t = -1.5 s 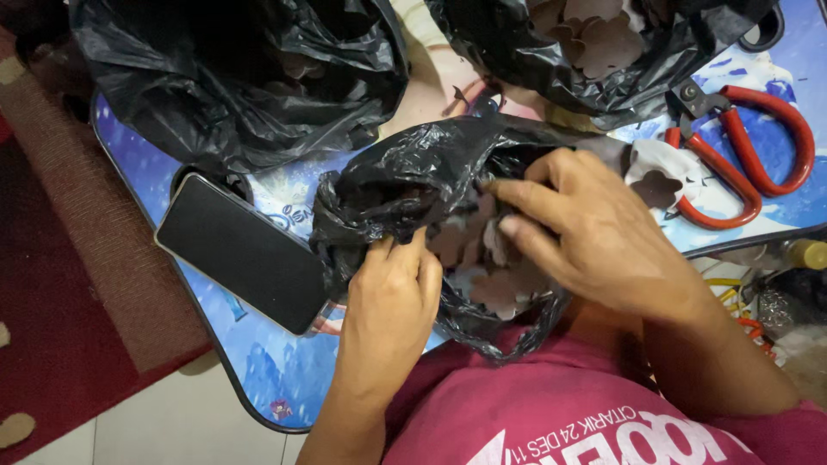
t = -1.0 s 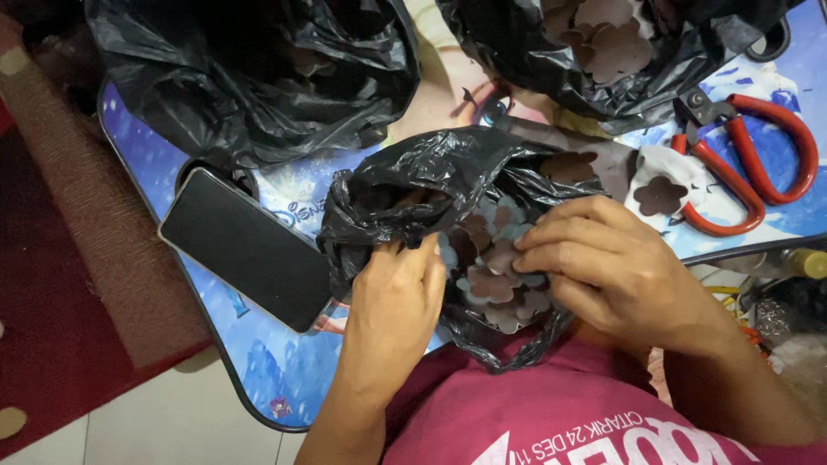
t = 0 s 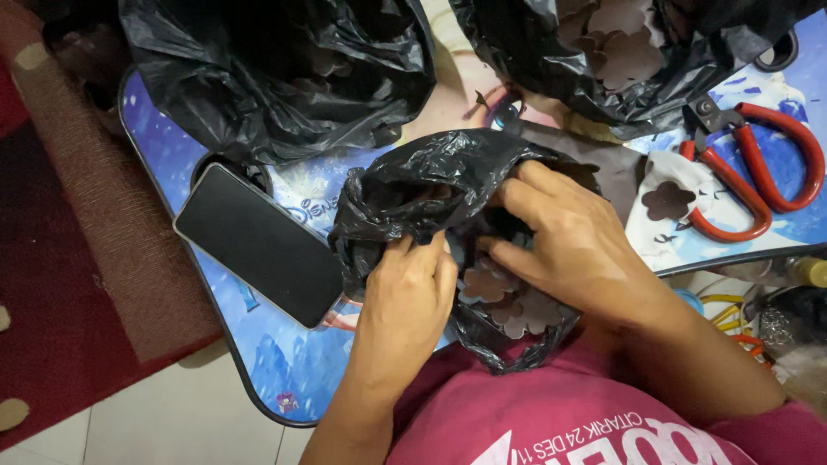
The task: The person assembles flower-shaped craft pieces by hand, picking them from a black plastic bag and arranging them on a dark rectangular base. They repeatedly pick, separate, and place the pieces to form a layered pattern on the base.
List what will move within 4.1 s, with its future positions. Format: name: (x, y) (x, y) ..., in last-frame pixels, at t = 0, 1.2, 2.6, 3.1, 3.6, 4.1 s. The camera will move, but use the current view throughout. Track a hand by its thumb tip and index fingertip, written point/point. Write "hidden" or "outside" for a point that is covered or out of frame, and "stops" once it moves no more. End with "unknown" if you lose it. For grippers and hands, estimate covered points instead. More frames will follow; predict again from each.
handful of brown flower pieces: hidden (616, 182) (578, 223) (562, 223) (557, 231) hidden
left hand: (444, 253)/(446, 230) (419, 236)/(405, 211) (474, 250)/(420, 181) (466, 250)/(456, 207) (473, 241)/(453, 201) (471, 253)/(465, 226)
right hand: (493, 246)/(496, 209) (602, 192)/(620, 166) (576, 243)/(577, 208) (571, 240)/(558, 209) (568, 242)/(589, 214) (568, 244)/(556, 208)

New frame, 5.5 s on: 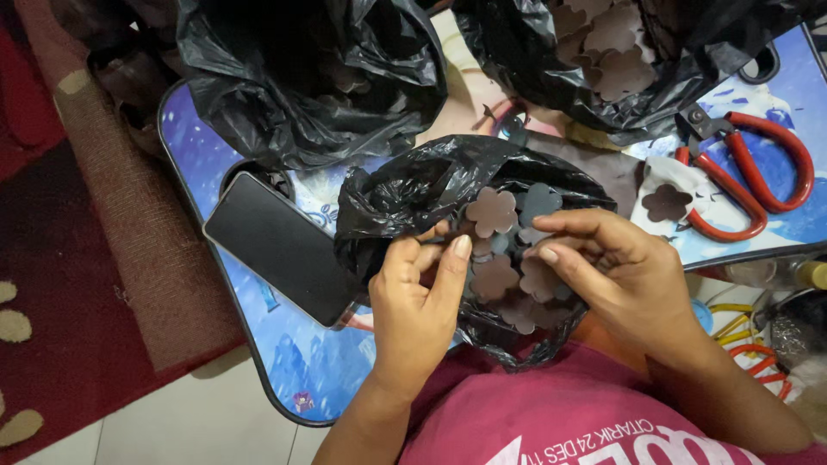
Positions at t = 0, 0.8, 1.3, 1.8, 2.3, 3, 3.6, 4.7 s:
dark flower-shaped piece: (491, 212) (495, 233) (488, 238) (488, 240) (493, 242) (500, 244) (507, 245) (536, 249)
left hand: (463, 247)/(448, 231) (476, 250)/(467, 252) (469, 251)/(472, 235) (470, 251)/(472, 240) (467, 249)/(470, 245) (482, 258)/(483, 253) (484, 262)/(472, 229) (531, 284)/(518, 245)
right hand: (550, 254)/(540, 223) (507, 266)/(523, 242) (510, 278)/(511, 262) (504, 272)/(512, 242) (515, 278)/(530, 266) (512, 277)/(522, 261) (535, 277)/(555, 255) (559, 267)/(559, 230)

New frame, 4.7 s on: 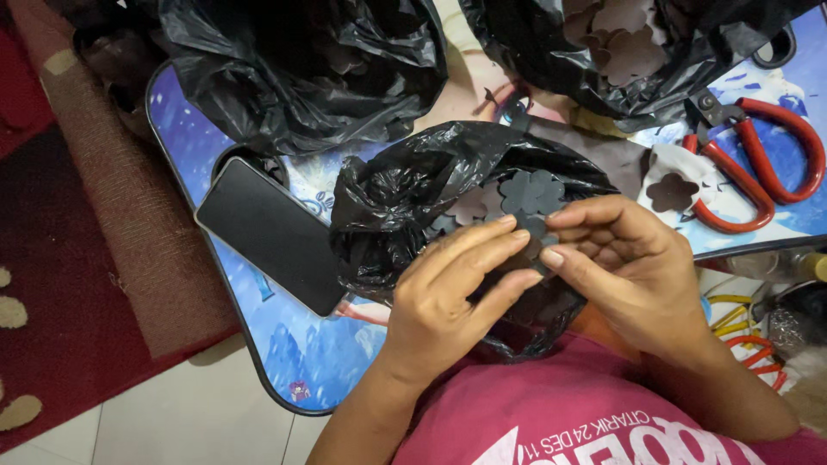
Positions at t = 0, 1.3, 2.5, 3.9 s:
left hand: (530, 275)/(518, 234) (451, 232)/(455, 219) (486, 252)/(476, 235) (492, 232)/(484, 213)
right hand: (558, 257)/(559, 219) (550, 316)/(549, 300) (533, 236)/(544, 228) (540, 224)/(543, 208)

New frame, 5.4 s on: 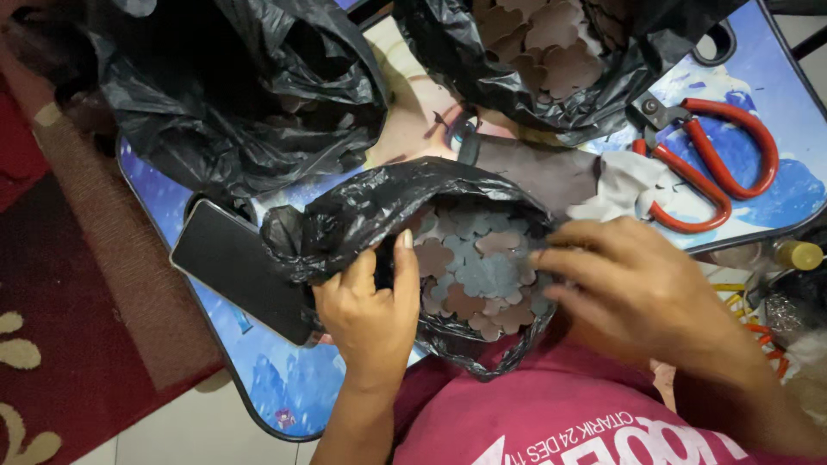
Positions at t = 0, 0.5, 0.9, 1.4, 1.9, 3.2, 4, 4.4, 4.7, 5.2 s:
small black plastic bag of flower pieces: (426, 252) (436, 250) (418, 246) (421, 242) (418, 242) (424, 240) (423, 244) (418, 245) (417, 245) (409, 244)
dark flower-shaped piece: hidden hidden hidden hidden hidden hidden (586, 229) (584, 192) (566, 214) hidden
left hand: (407, 239)/(387, 229) (484, 306)/(450, 256) (497, 339)/(415, 246) (458, 297)/(426, 258) (432, 274)/(422, 260) (446, 236)/(437, 209) (438, 249)/(429, 238) (429, 255)/(424, 248) (432, 259)/(425, 249) (458, 276)/(450, 266)
right hand: (560, 292)/(546, 254) (526, 314)/(500, 261) (510, 214)/(515, 173) (523, 184)/(525, 138) (545, 195)/(526, 154) (523, 258)/(527, 237) (609, 253)/(612, 244) (582, 242)/(591, 224) (577, 243)/(587, 221) (512, 260)/(518, 243)

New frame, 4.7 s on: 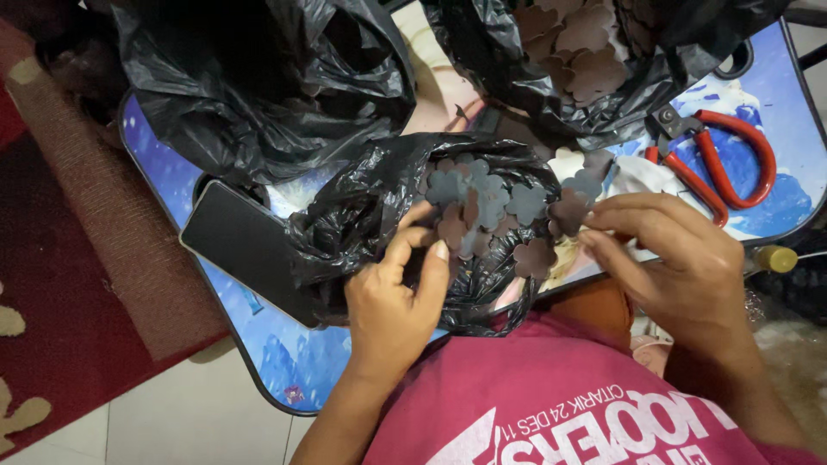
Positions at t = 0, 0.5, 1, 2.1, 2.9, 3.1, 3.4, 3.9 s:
dark flower-shaped piece: hidden (495, 253) (591, 182) (597, 185) (597, 185) (597, 185) hidden hidden
left hand: (441, 247)/(433, 237) (465, 265)/(457, 254) (430, 236)/(400, 199) (421, 257)/(392, 240) (358, 250)/(358, 243) (379, 253)/(387, 260) (407, 251)/(410, 265) (409, 252)/(395, 228)
right hand: (579, 238)/(591, 218) (518, 251)/(525, 236) (609, 206)/(624, 192) (456, 253)/(448, 207) (433, 216)/(433, 181) (445, 208)/(450, 195) (565, 207)/(568, 179) (506, 230)/(509, 205)

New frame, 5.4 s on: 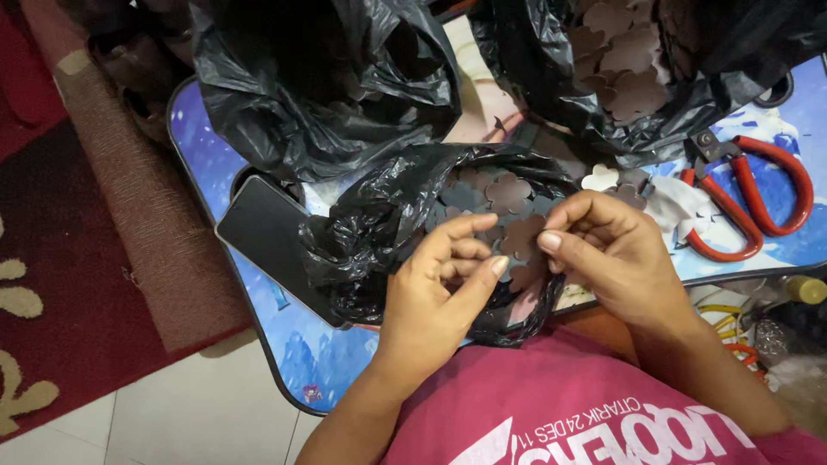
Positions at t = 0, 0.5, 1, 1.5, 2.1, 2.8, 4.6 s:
small black plastic bag of flower pieces: (439, 239) (439, 239) (439, 239) (439, 239) (458, 245) (473, 249) (309, 87)
dark flower-shaped piece: (523, 239) (558, 263) (530, 210) (552, 203) (595, 194) stops
left hand: (502, 266)/(490, 220) (450, 263)/(455, 240) (477, 236)/(474, 205) (414, 228)/(336, 196) (368, 223)/(348, 177) (324, 220)/(328, 180) unknown
right hand: (550, 239)/(553, 231) (586, 269)/(590, 260) (542, 226)/(545, 196) (565, 216)/(572, 200) (595, 267)/(584, 230) (637, 229)/(636, 211) outside

